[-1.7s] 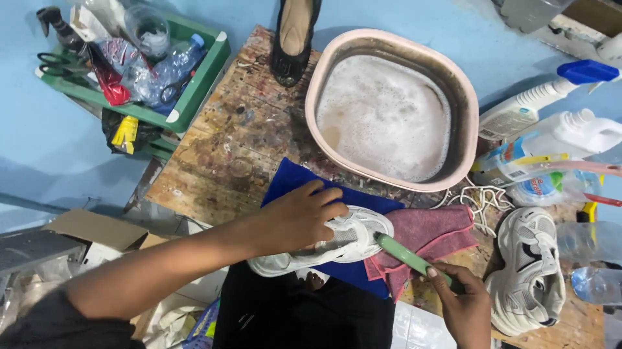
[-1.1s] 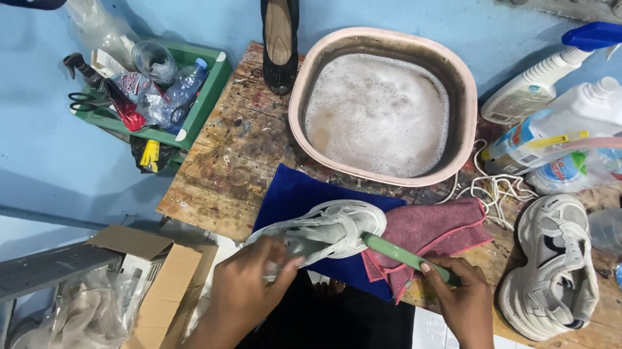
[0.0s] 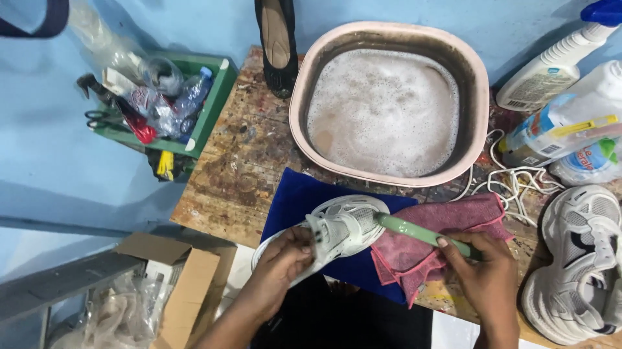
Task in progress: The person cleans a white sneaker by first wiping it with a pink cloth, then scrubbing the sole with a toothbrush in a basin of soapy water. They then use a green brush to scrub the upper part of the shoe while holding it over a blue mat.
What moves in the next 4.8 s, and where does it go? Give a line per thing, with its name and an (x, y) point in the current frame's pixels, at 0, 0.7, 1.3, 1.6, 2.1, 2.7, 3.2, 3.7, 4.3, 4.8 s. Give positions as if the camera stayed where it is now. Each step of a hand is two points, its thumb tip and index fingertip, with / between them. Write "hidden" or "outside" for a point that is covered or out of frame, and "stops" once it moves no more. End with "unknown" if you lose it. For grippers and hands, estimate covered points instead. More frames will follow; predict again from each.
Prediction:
white mesh sneaker: (321, 236) (322, 229) (320, 232) (321, 232) (318, 233) (319, 237) (326, 247) (328, 246) (329, 244) (331, 242)
green scrub brush: (426, 236) (565, 201) outside (596, 116) outside outside outside outside outside (464, 261)
left hand: (308, 249)/(313, 242) (323, 226)/(330, 214) (325, 222)/(331, 219) (329, 229)/(336, 229) (320, 202)/(326, 207) (326, 233)/(336, 220) (338, 258)/(347, 249) (331, 254)/(349, 250) (347, 238)/(352, 241) (335, 223)/(346, 225)
right hand: (435, 252)/(436, 241) (615, 227)/outside outside (587, 111)/(607, 108) outside outside outside outside outside (498, 260)/(495, 258)

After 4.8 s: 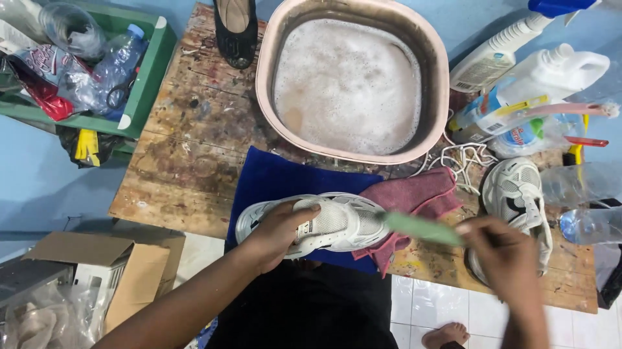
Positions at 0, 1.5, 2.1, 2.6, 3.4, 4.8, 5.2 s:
green scrub brush: (432, 231) (380, 221) (377, 213) (368, 209) (367, 210) (362, 220) (350, 240)
left hand: (317, 205)/(326, 206) (298, 194)/(315, 204) (296, 194)/(320, 209) (297, 188)/(331, 205) (259, 180)/(335, 201) (238, 181)/(333, 201) (244, 183)/(333, 197)
right hand: (462, 227)/(459, 226) (385, 230)/(390, 218) (377, 226)/(380, 214) (369, 222)/(374, 213) (372, 223)/(374, 211) (366, 235)/(371, 227) (371, 244)/(370, 234)

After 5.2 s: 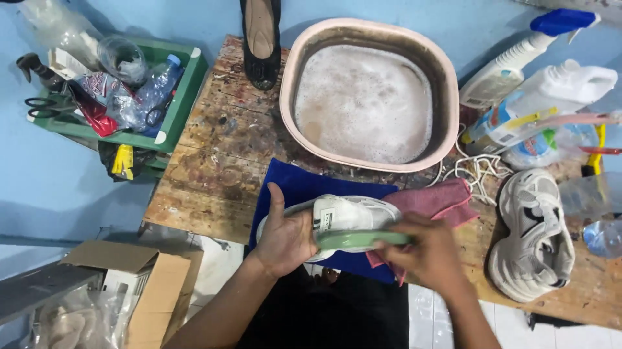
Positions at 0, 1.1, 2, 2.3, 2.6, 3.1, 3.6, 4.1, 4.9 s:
white mesh sneaker: (329, 226) (323, 213) (326, 214) stops
green scrub brush: (367, 239) (386, 205) (375, 217) (364, 219) (350, 225) (381, 213) (353, 217) (466, 180) (555, 100)
left hand: (268, 184)/(349, 197) (332, 215)/(338, 200) (337, 239)/(342, 210) (335, 235)/(345, 206) (306, 196)/(338, 195) (286, 185)/(343, 186) (303, 189)/(338, 190) (314, 190)/(341, 190) (320, 195)/(341, 192)
right hand: (388, 243)/(386, 234) (401, 212)/(405, 199) (394, 221)/(402, 207) (381, 225)/(386, 211) (372, 228)/(376, 213) (390, 225)/(390, 213) (369, 224)/(370, 215) (502, 197)/(517, 185) (565, 89)/(564, 94)

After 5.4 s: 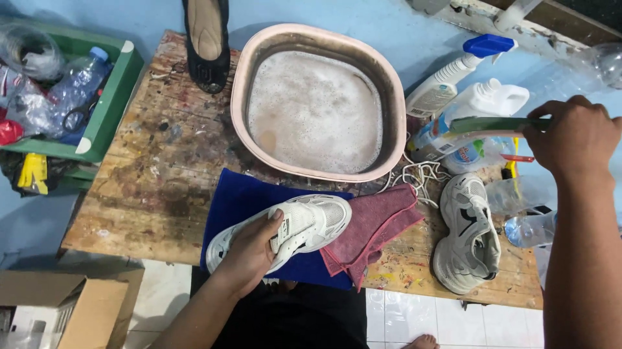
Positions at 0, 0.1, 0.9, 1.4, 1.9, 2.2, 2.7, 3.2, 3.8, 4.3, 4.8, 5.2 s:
green scrub brush: (502, 124) (502, 125) (511, 125) (525, 121) (357, 235) (338, 228) (343, 213) (339, 213) (333, 228) (351, 218) (358, 216) (324, 220)
left hand: (279, 211)/(300, 211) (279, 212)/(300, 210) (279, 209)/(301, 205) (278, 208)/(299, 205) (271, 200)/(295, 201) (267, 199)/(293, 202) (263, 202)/(298, 205) (234, 191)/(304, 199) (225, 192)/(301, 203) (238, 187)/(308, 197) (276, 207)/(298, 205) (263, 197)/(294, 201)
right hand: (526, 126)/(537, 117) (528, 127)/(538, 116) (533, 134)/(547, 136) (553, 144)/(530, 162) (383, 245)/(378, 239) (356, 237)/(351, 227) (355, 227)/(350, 215) (353, 225)/(348, 212) (351, 232)/(343, 225) (361, 228)/(353, 218) (375, 226)/(367, 214) (349, 221)/(341, 211)

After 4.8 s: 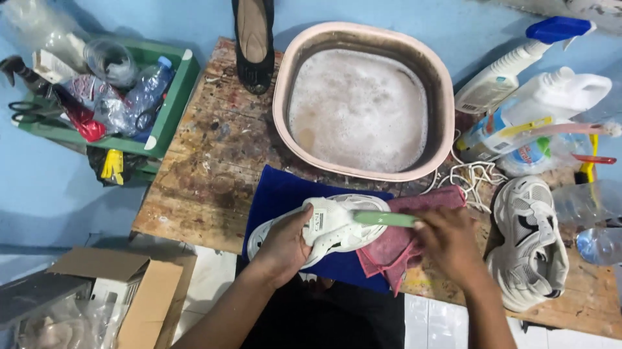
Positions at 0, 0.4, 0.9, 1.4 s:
green scrub brush: (396, 220) (360, 222) (356, 217) (353, 218)
left hand: (312, 206)/(333, 205) (299, 195)/(330, 201) (287, 191)/(335, 205) (261, 193)/(338, 205)
right hand: (414, 231)/(406, 219) (385, 225)/(377, 214) (375, 222)/(369, 218) (374, 221)/(366, 214)

